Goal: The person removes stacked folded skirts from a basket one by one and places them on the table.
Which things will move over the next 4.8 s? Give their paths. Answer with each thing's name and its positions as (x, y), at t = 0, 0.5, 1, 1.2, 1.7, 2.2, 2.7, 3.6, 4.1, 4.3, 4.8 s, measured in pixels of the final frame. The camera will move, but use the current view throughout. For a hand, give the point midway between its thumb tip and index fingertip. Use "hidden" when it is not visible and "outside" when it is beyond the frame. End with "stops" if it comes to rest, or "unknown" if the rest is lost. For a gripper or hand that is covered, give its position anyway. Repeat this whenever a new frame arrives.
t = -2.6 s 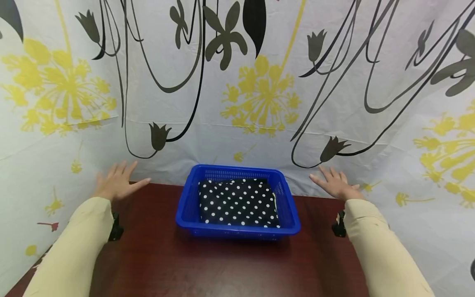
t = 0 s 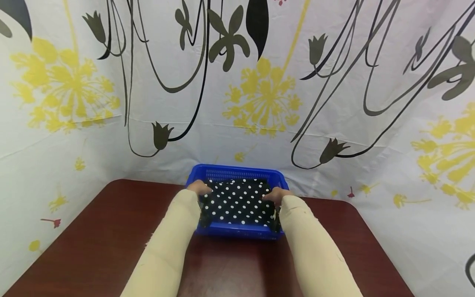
black polka dot skirt: (237, 201) (239, 202) (239, 201) (239, 201) (238, 201) (238, 197) (238, 198) (236, 198) (234, 196) (233, 195) (233, 189)
left hand: (212, 191) (218, 197) (219, 198) (218, 197) (218, 195) (215, 187) (214, 186) (212, 187) (208, 184) (207, 184) (206, 177)

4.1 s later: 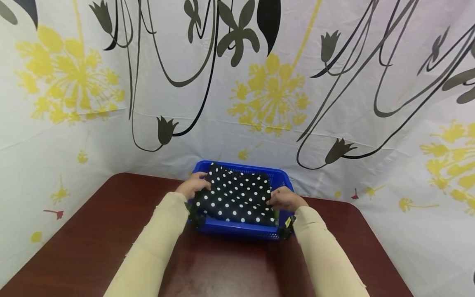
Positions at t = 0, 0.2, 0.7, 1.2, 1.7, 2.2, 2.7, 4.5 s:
black polka dot skirt: (238, 195) (237, 193) (238, 187) (238, 180) (239, 181) (237, 195) (235, 227) (236, 267)
left hand: (212, 181) (211, 181) (210, 174) (209, 167) (206, 168) (199, 182) (192, 211) unknown
right hand: (275, 203) (275, 199) (276, 191) (277, 183) (280, 181) (282, 196) (284, 226) (283, 286)

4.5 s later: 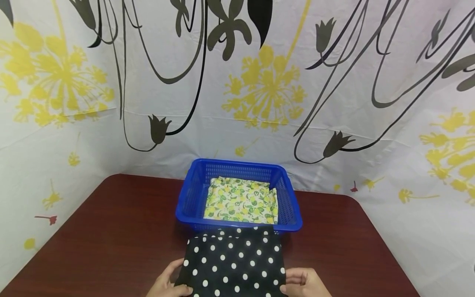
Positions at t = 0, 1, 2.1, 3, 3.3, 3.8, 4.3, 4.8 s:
right hand: (282, 286) (282, 279) (295, 246) (286, 194) (282, 179) (278, 172) (274, 182) (268, 190)

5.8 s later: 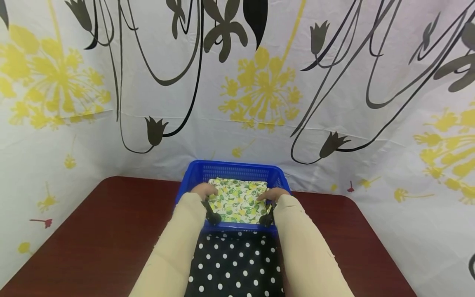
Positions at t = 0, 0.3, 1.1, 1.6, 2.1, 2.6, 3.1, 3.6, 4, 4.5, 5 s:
lemon print skirt: (238, 201) (240, 202) (239, 196) (242, 189) (250, 181) (261, 181) (279, 187) (302, 197) (318, 202) (337, 209) (351, 218)
left hand: (221, 194) (220, 197) (216, 184) (218, 174) (221, 166) (229, 167) (245, 174) (268, 184) (283, 192) (304, 202) (320, 212)
right hand: (265, 199) (265, 204) (269, 193) (277, 183) (290, 174) (304, 173) (322, 180) (338, 183) (353, 189) (370, 197) (382, 207)

